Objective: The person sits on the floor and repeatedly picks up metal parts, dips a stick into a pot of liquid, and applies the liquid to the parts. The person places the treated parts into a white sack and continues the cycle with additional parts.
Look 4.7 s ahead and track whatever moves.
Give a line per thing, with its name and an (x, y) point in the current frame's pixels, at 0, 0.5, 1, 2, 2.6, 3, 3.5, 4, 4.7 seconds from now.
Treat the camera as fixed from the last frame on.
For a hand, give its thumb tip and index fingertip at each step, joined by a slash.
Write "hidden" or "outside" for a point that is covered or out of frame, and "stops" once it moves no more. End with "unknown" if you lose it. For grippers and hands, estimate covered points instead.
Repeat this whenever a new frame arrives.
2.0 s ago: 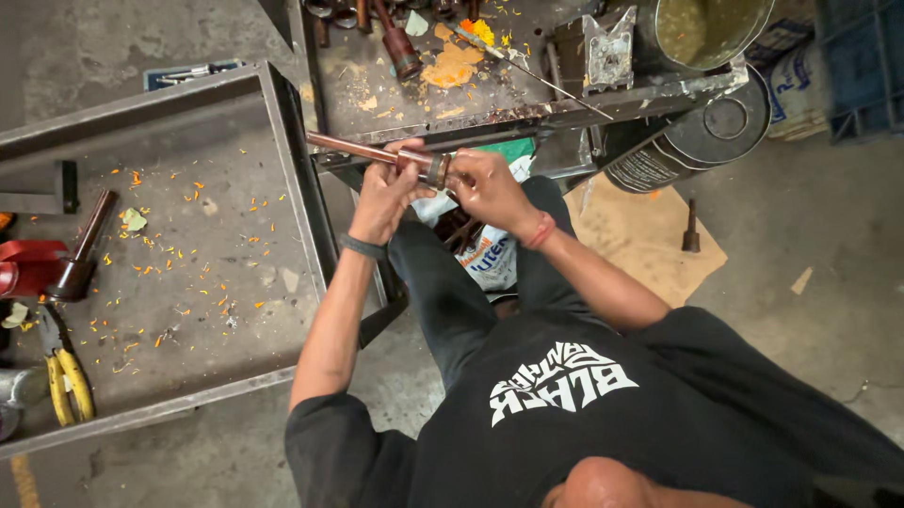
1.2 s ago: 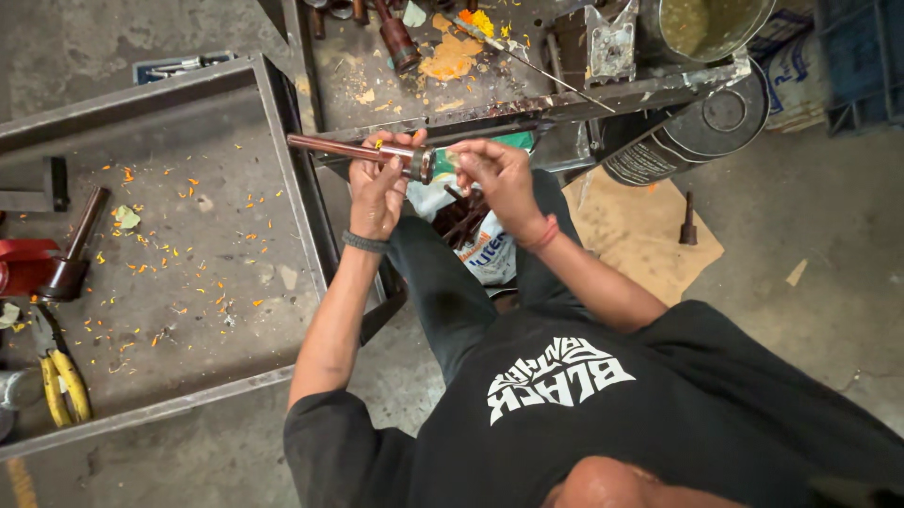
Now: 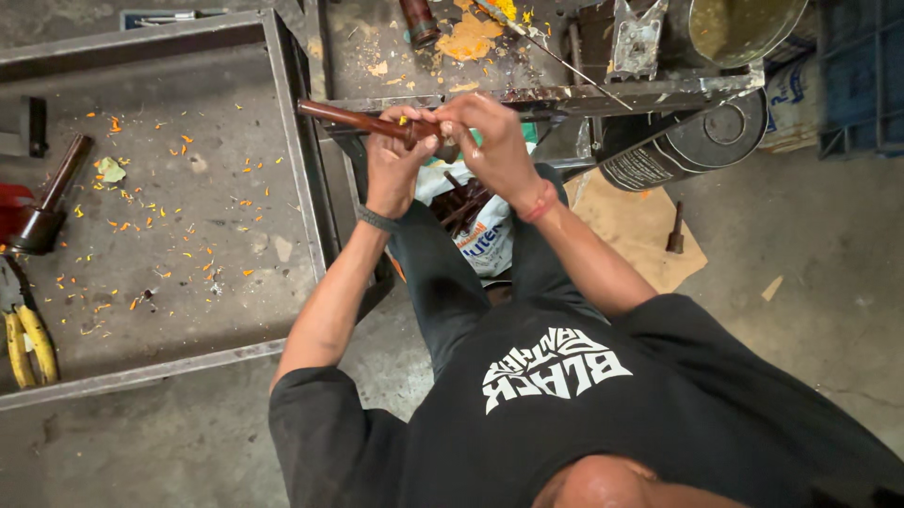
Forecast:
brown metal part with long stem and socket: (379, 126) (379, 125) (378, 121) (369, 133) (371, 124) (380, 124) (372, 124) (367, 120) (465, 151)
small pale wad of cloth: (448, 130) hidden hidden (448, 126) (436, 145) (437, 147) (431, 162) hidden hidden
left hand: (436, 142)/(414, 114) (438, 139)/(417, 117) (429, 130)/(411, 111) (434, 142)/(410, 125) (414, 116)/(408, 128) (418, 118)/(413, 132) (402, 107)/(409, 128) (403, 106)/(404, 130) (474, 162)/(462, 138)
right hand: (444, 129)/(440, 117) (457, 157)/(452, 156) (455, 120)/(450, 117) (455, 135)/(451, 119) (437, 144)/(430, 139) (443, 150)/(439, 150) (442, 150)/(434, 143) (437, 170)/(424, 169) (469, 205)/(475, 207)

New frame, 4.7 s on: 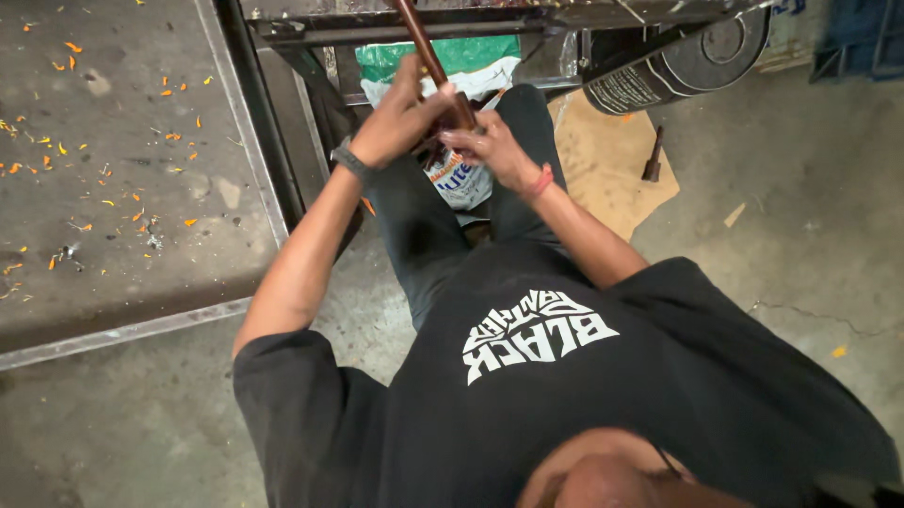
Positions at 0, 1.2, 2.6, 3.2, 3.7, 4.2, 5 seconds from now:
brown metal part with long stem and socket: (438, 73) (445, 116) hidden hidden hidden hidden hidden
brown metal part with long stem and socket: outside outside (211, 110) (415, 23) (400, 30) (390, 24) (413, 26)
small pale wad of cloth: hidden hidden (655, 140) hidden hidden outside outside
left hand: (449, 89)/(434, 56) (373, 18)/(364, 22) (25, 31)/(148, 73) (428, 46)/outside (418, 47)/outside (407, 48)/outside (424, 53)/outside
right hand: (444, 141)/(451, 142) (422, 120)/(433, 121) (656, 147)/(654, 132) outside outside outside outside

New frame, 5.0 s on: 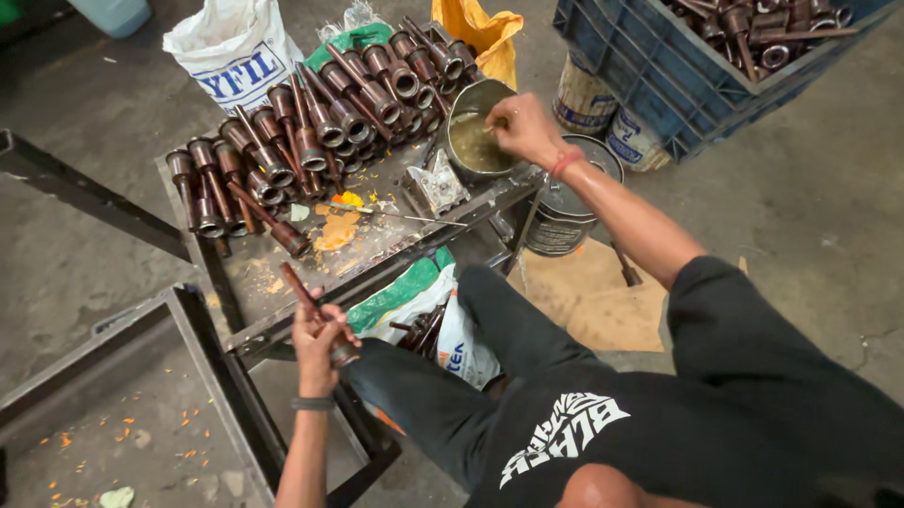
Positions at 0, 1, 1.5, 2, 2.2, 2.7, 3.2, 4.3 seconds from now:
brown metal part with long stem and socket: (319, 313) (344, 315) (344, 316) (312, 321) (297, 329) (289, 335) (287, 340) (388, 391)
small pale wad of cloth: (490, 127) hidden hidden (512, 74) (464, 155) (343, 354) (357, 360) hidden
left hand: (342, 320)/(321, 292) (367, 315)/(349, 286) (370, 313)/(350, 284) (324, 312)/(319, 302) (316, 316)/(309, 313) (310, 316)/(301, 318) (310, 313)/(302, 323) (396, 358)/(399, 368)
right hand: (499, 115)/(487, 111) (496, 88)/(493, 81) (499, 94)/(484, 93) (515, 70)/(508, 63) (472, 156)/(466, 143) (353, 356)/(343, 355) (358, 359)/(353, 354) (460, 382)/(446, 378)

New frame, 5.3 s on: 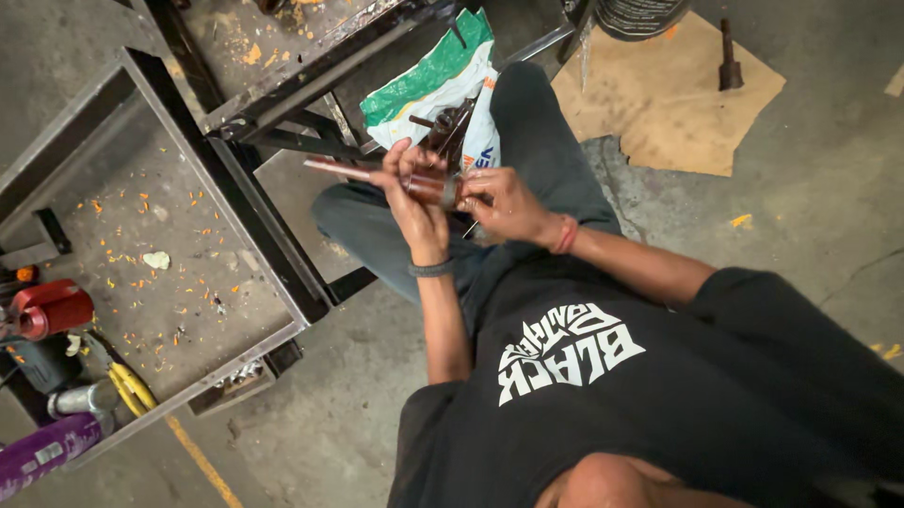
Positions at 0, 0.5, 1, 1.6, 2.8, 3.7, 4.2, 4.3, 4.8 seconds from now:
brown metal part with long stem and socket: (388, 179) (382, 195) (389, 197) (383, 206) (370, 174) (384, 180) (405, 160) (405, 161) (394, 167)
small pale wad of cloth: hidden (454, 213) (459, 191) hidden (445, 183) (453, 176) (475, 157) (473, 156) (456, 215)
left hand: (373, 179)/(409, 167) (382, 188)/(405, 190) (353, 190)/(381, 191) (422, 175)/(393, 156) (442, 179)/(402, 164) (423, 158)/(408, 171) (456, 179)/(423, 154) (456, 176)/(417, 153) (441, 166)/(409, 152)
right hand: (465, 204)/(464, 206) (453, 216)/(454, 217) (467, 192)/(460, 183) (452, 182)/(452, 180) (459, 176)/(450, 178) (467, 177)/(458, 173) (476, 150)/(479, 148) (473, 156)/(474, 156) (461, 210)/(462, 208)

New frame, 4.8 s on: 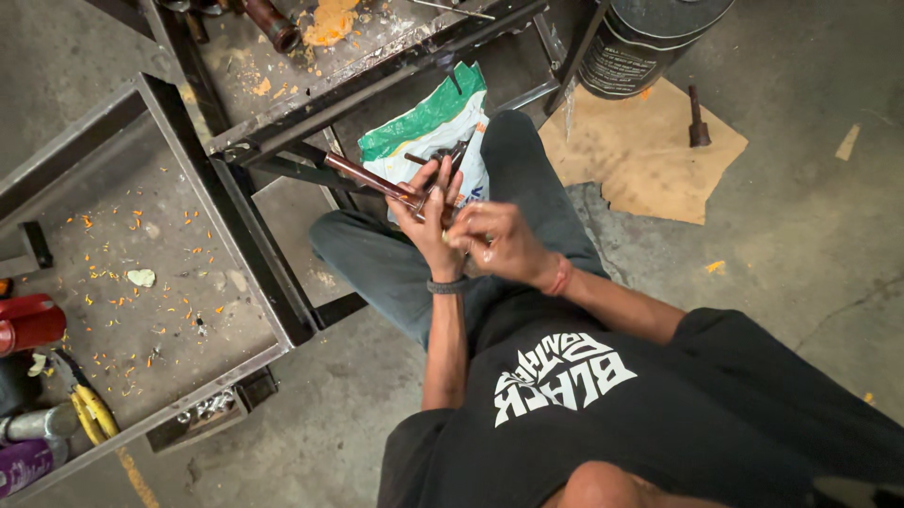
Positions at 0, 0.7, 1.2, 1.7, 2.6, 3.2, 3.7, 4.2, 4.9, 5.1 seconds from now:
white and green printed sack: (434, 148) (434, 148) (420, 162) (416, 166) (435, 171) (431, 169) (443, 178) (447, 185) (461, 183) (469, 181)
small pale wad of cloth: (451, 237) (584, 181) (618, 186) hidden hidden hidden hidden hidden hidden hidden
left hand: (437, 192)/(408, 178) (392, 171)/(403, 167) (392, 172)/(395, 174) (389, 189)/(392, 188) (458, 228)/(442, 193) (411, 203)/(385, 213) (412, 198)/(396, 203) (403, 212)/(402, 214) (412, 195)/(414, 200) (416, 197)/(422, 200)
right hand: (455, 233)/(457, 231) (583, 180)/(582, 178) (639, 182)/(625, 180) (459, 155)/(462, 163) (472, 175)/(465, 160) (475, 176)/(486, 174) (488, 146)/(493, 140) (494, 123)/(490, 125) (493, 130)/(490, 139) (507, 122)/(508, 137)

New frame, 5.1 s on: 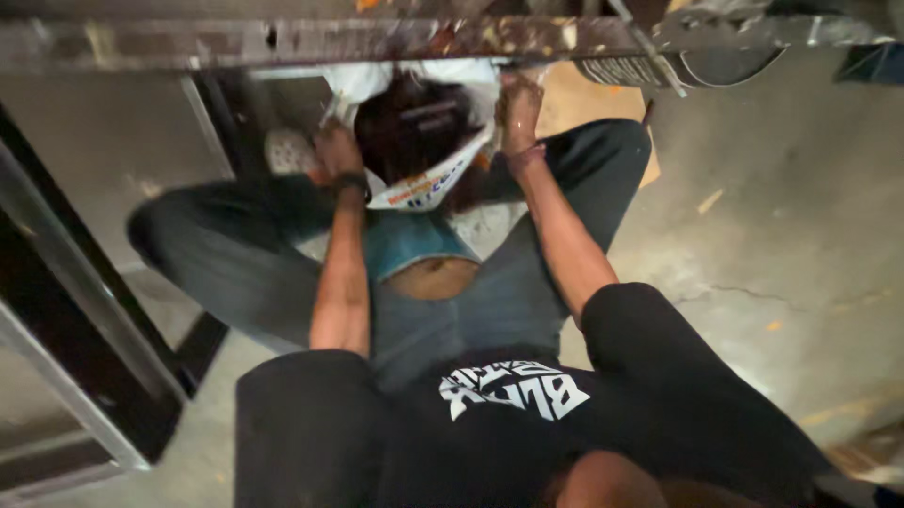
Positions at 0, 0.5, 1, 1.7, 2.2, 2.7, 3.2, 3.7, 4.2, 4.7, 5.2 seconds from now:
brown metal part with long stem and socket: hidden hidden hidden hidden outside outside outside outside hidden outside (121, 95)
thin metal swab stick: (644, 40) (644, 40) (644, 40) (644, 40) (644, 40) (644, 40) outside outside outside outside outside
white and green printed sack: (417, 134) (416, 148) (408, 158) (413, 172) (407, 117) stops
left hand: (331, 118)/(336, 120) (370, 98)/(342, 76) (391, 95)/(363, 74) (358, 105)/(324, 81) (348, 63)/(281, 24) (383, 292)/(374, 281) outside outside outside (140, 114)/outside (165, 136)/(179, 71)
right hand: (495, 80)/(488, 102) (497, 28)/(481, 37) (484, 56)/(463, 56) (507, 59)/(490, 57) outside (390, 9)/outside outside outside outside outside (846, 300)/(871, 277)

